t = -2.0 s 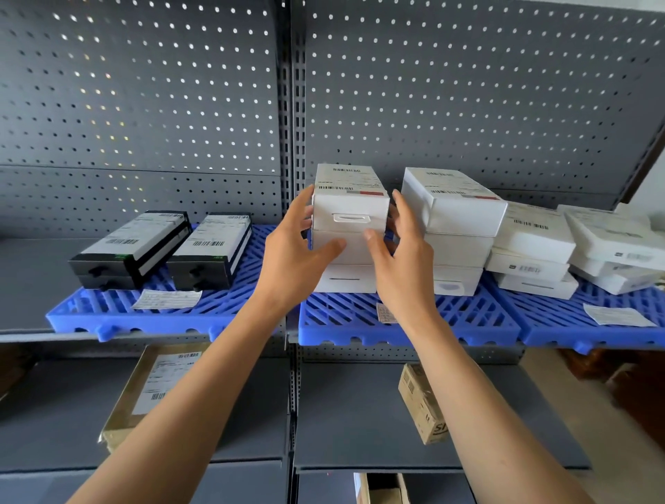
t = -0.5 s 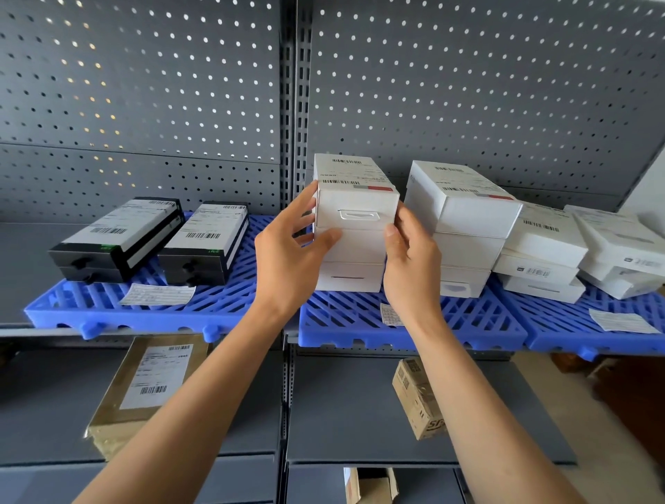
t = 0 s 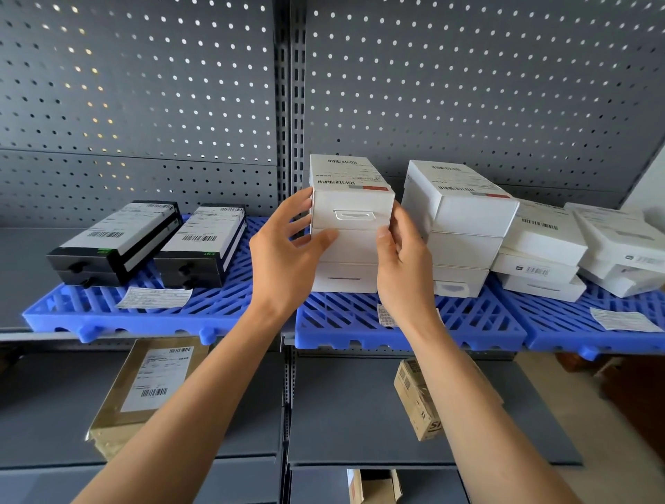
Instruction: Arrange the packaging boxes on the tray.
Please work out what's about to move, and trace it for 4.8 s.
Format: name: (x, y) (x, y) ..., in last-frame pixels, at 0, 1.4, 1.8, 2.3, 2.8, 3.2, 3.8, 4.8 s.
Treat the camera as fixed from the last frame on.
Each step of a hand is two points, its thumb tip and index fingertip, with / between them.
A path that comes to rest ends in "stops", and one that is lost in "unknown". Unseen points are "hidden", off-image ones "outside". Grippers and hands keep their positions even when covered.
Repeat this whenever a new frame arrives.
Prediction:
left hand: (333, 230)/(310, 190) (335, 259)/(314, 203) (335, 266)/(313, 202) (334, 265)/(312, 207) (332, 263)/(317, 210) (335, 260)/(312, 204) (331, 255)/(307, 194) (362, 326)/(360, 285)
right hand: (385, 226)/(383, 198) (363, 258)/(389, 199) (354, 264)/(388, 199) (359, 260)/(390, 204) (368, 256)/(386, 212) (368, 256)/(393, 205) (365, 260)/(392, 202) (390, 336)/(401, 284)

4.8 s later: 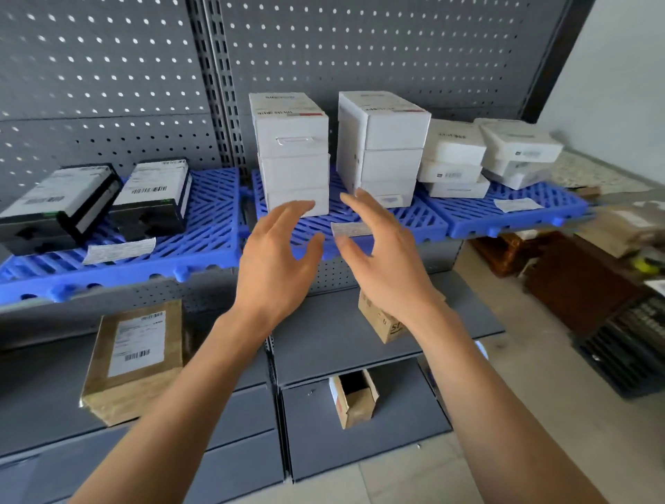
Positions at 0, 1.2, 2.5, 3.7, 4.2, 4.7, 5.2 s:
small white box with plain front: (454, 142) (454, 142) (474, 135) (485, 139) stops
left hand: (318, 232)/(311, 200) (490, 201)/(480, 166) (454, 175)/(445, 130) (450, 192)/(473, 137) (455, 189)/(471, 139) (450, 196)/(457, 141) (454, 194)/(451, 143)
right hand: (341, 234)/(344, 193) (519, 211)/(519, 174) (500, 177)/(489, 132) (508, 193)/(499, 139) stops

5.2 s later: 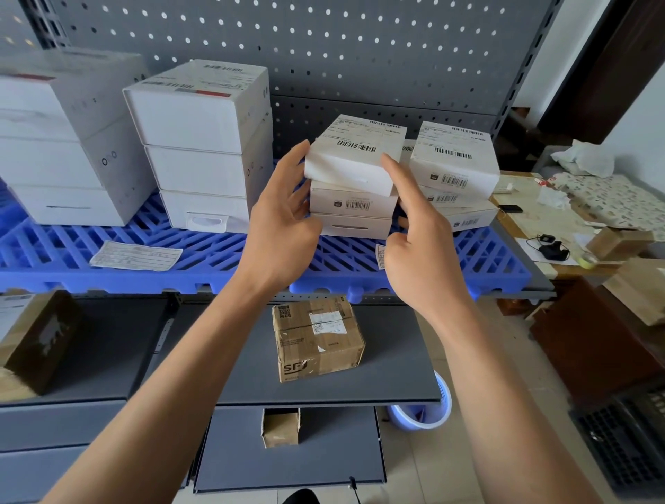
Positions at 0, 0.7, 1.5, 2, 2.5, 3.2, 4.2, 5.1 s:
small white box with barcode on front: (454, 159) (454, 159) (454, 159) (454, 159) (454, 159) (454, 159) (463, 156) (467, 155)
left hand: (306, 228)/(309, 151) (308, 224)/(309, 151) (301, 219)/(316, 155) (305, 221)/(318, 156) (310, 217)/(319, 155) (372, 215)/(394, 175) (465, 214)/(467, 166) (478, 205)/(471, 166)
right hand: (401, 241)/(387, 158) (399, 230)/(393, 152) (400, 219)/(394, 147) (392, 230)/(395, 151) (382, 222)/(391, 151) (452, 217)/(470, 154) (482, 189)/(489, 147) (485, 195)/(497, 141)

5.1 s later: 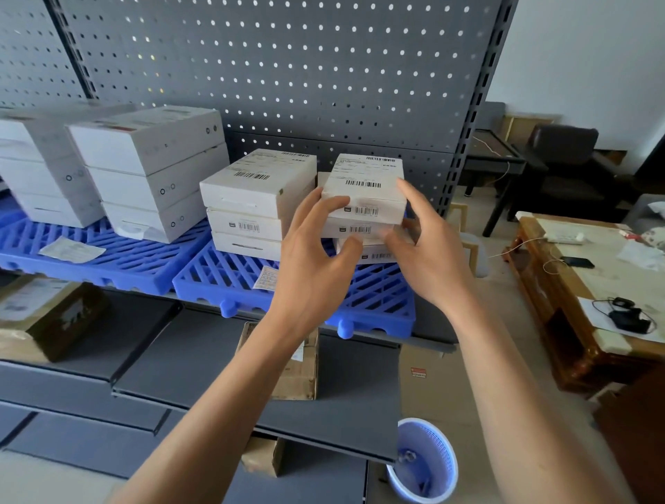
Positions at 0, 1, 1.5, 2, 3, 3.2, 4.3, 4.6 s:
small white box with barcode on front: (365, 188) (383, 192) (384, 192) (385, 191) (375, 188) (372, 188) (367, 193) (362, 192)
left hand: (353, 236)/(351, 198) (356, 255)/(372, 208) (350, 252)/(369, 217) (347, 248)/(355, 198) (350, 239)/(349, 193) (349, 238)/(347, 192) (341, 237)/(320, 186) (334, 239)/(317, 186)
right hand: (385, 228)/(401, 176) (395, 243)/(423, 181) (398, 244)/(429, 181) (394, 226)/(438, 176) (397, 213)/(417, 179) (394, 214)/(417, 178) (373, 250)/(395, 205) (370, 252)/(388, 206)

